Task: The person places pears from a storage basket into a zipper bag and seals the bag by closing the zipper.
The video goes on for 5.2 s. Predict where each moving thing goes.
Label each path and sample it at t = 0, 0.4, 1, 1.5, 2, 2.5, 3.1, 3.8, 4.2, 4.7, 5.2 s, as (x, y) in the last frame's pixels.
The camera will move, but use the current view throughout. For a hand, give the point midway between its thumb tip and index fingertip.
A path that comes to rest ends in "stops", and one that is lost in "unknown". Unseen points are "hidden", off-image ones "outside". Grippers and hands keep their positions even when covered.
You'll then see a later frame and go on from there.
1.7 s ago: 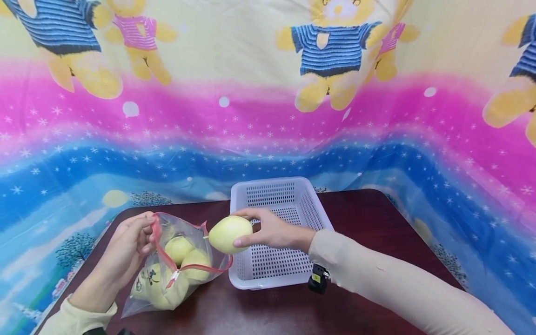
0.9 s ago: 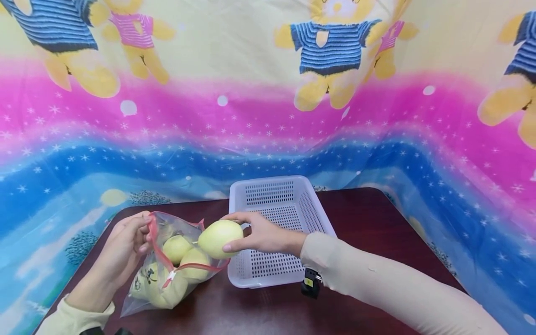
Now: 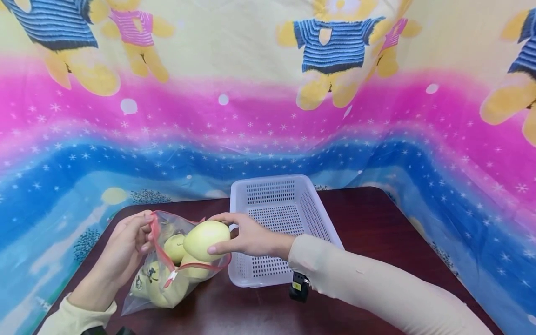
pale yellow pear: (207, 241) (206, 248) (199, 250) (192, 247) (191, 253) (190, 258) (196, 262) (198, 262) stops
right hand: (209, 239) (204, 242) (198, 244) (192, 243) (193, 258) (190, 258) (191, 256) (196, 252) (201, 249) (200, 264) (187, 296)

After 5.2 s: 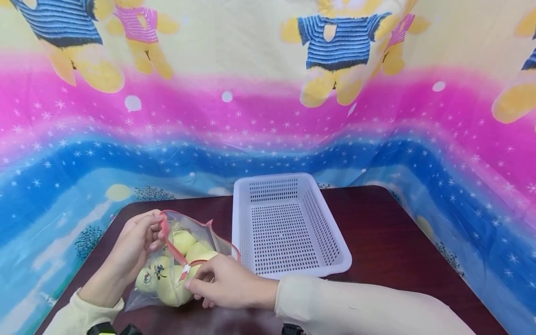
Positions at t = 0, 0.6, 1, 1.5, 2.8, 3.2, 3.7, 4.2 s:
clear cartoon-print bag with red zipper: (175, 261) (175, 262) (176, 262) (178, 259) (184, 257) stops
left hand: (165, 220) (166, 221) (166, 223) (166, 221) (179, 191) (204, 197) (208, 205) (206, 206)
right hand: (189, 292) (183, 285) (193, 286) (204, 276) (213, 261) stops

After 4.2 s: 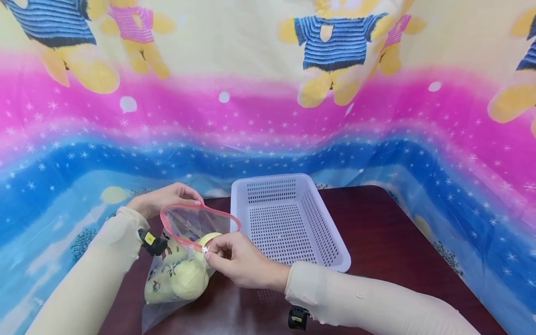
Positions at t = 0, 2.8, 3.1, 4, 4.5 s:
clear cartoon-print bag with red zipper: (183, 259) (180, 240) stops
right hand: (211, 263) (231, 209) (238, 208) (237, 206) (234, 203)

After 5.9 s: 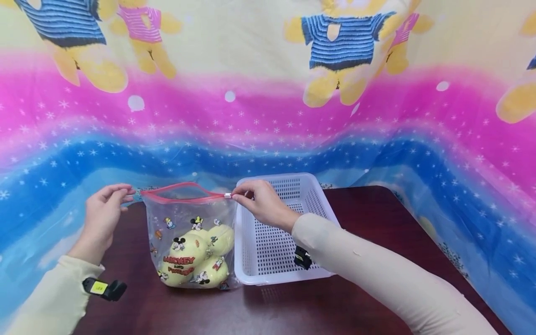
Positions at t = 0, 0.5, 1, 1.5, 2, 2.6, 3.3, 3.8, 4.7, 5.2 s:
left hand: (130, 187) (149, 179) (163, 178) (183, 180) (200, 185) (212, 192) (225, 195) (229, 196) (229, 205) (228, 207)

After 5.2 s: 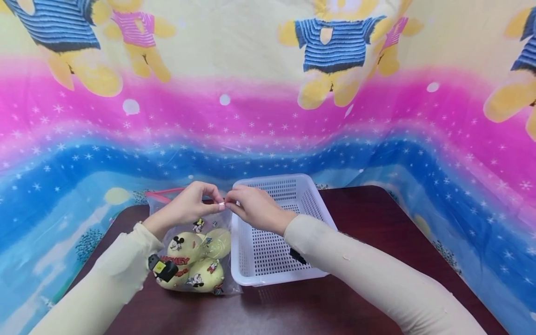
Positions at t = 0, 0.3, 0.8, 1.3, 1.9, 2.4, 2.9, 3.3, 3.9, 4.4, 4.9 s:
left hand: (225, 209) (226, 210) (225, 211) (223, 213) (217, 214) (216, 214) (213, 214) (212, 215) (210, 215) stops

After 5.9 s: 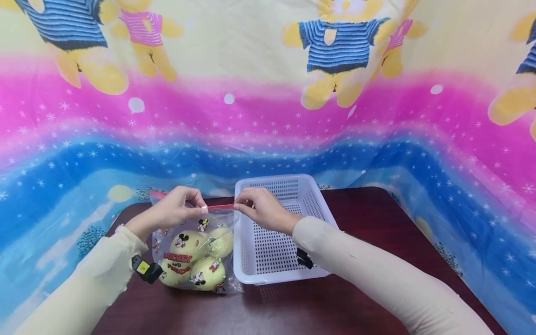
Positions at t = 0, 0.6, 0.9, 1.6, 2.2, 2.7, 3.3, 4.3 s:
left hand: (206, 213) (204, 214) (202, 214) (198, 214) (194, 214) (192, 214) (190, 214) (184, 214)

